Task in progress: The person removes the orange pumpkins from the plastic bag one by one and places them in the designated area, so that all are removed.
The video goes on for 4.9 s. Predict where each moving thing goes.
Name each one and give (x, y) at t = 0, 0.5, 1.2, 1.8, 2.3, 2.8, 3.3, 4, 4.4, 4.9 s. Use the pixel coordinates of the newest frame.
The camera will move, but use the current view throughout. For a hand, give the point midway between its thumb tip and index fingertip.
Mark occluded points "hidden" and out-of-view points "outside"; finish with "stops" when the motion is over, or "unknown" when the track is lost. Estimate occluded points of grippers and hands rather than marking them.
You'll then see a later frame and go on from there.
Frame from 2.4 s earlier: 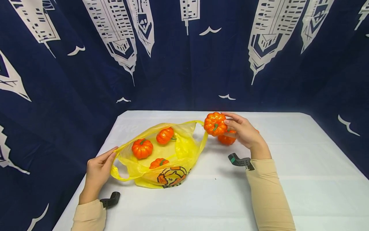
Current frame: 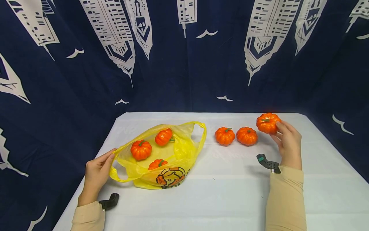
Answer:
small orange pumpkin: (268, 123) (272, 127) (271, 131) (271, 134) stops

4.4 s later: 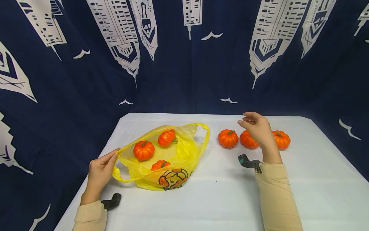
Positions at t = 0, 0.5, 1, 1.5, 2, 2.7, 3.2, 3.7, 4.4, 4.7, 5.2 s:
right hand: (244, 117) (209, 128) (191, 138) (178, 143) (170, 148) (165, 157) (165, 159) (164, 163) (162, 165) (163, 164) (163, 158)

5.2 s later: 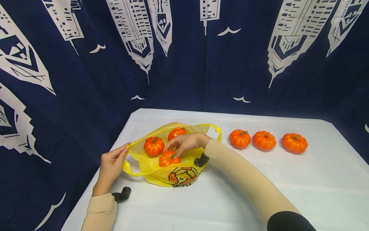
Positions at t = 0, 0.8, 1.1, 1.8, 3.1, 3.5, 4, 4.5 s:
small orange pumpkin: (170, 160) (170, 149) (172, 149) (185, 148) (218, 150) (229, 150) (234, 152) (236, 157)
right hand: (174, 156) (177, 143) (180, 142) (193, 141) (226, 144) (236, 144) (242, 147) (244, 150)

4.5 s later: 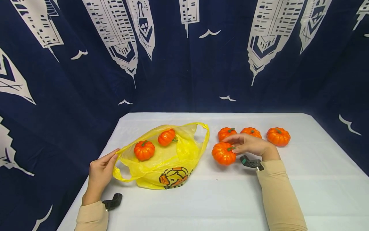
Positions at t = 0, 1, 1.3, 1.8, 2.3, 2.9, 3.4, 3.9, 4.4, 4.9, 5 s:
small orange pumpkin: (224, 154) (230, 158) (231, 158) (231, 158) (231, 159) (227, 160) stops
right hand: (231, 147) (235, 152) (236, 153) (237, 153) (237, 153) (239, 152) (239, 146) (231, 142) (216, 141) (194, 142) (190, 141)

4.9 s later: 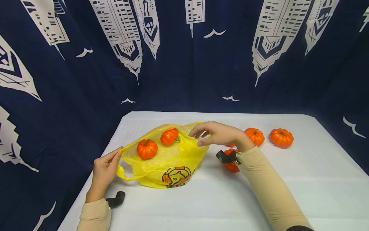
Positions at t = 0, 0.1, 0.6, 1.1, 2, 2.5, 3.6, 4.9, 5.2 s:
small orange pumpkin: (170, 136) (170, 136) (170, 136) (170, 136) (168, 136) (167, 135) (169, 138) (166, 145) (166, 146)
right hand: (198, 141) (194, 141) (184, 136) (178, 134) (174, 133) (171, 134) (172, 138) (172, 141) (171, 142)

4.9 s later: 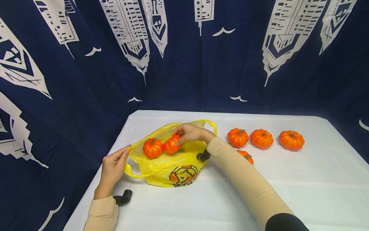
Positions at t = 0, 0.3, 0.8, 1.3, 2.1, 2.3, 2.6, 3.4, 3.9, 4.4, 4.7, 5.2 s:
small orange pumpkin: (172, 144) (172, 146) (171, 148) (172, 149) (175, 149) (176, 149) (177, 151) (180, 150) (184, 147) (191, 145) (198, 144) (213, 143)
right hand: (178, 141) (177, 142) (179, 143) (179, 144) (183, 144) (183, 145) (184, 147) (187, 142) (189, 138) (197, 136) (203, 135) (218, 133)

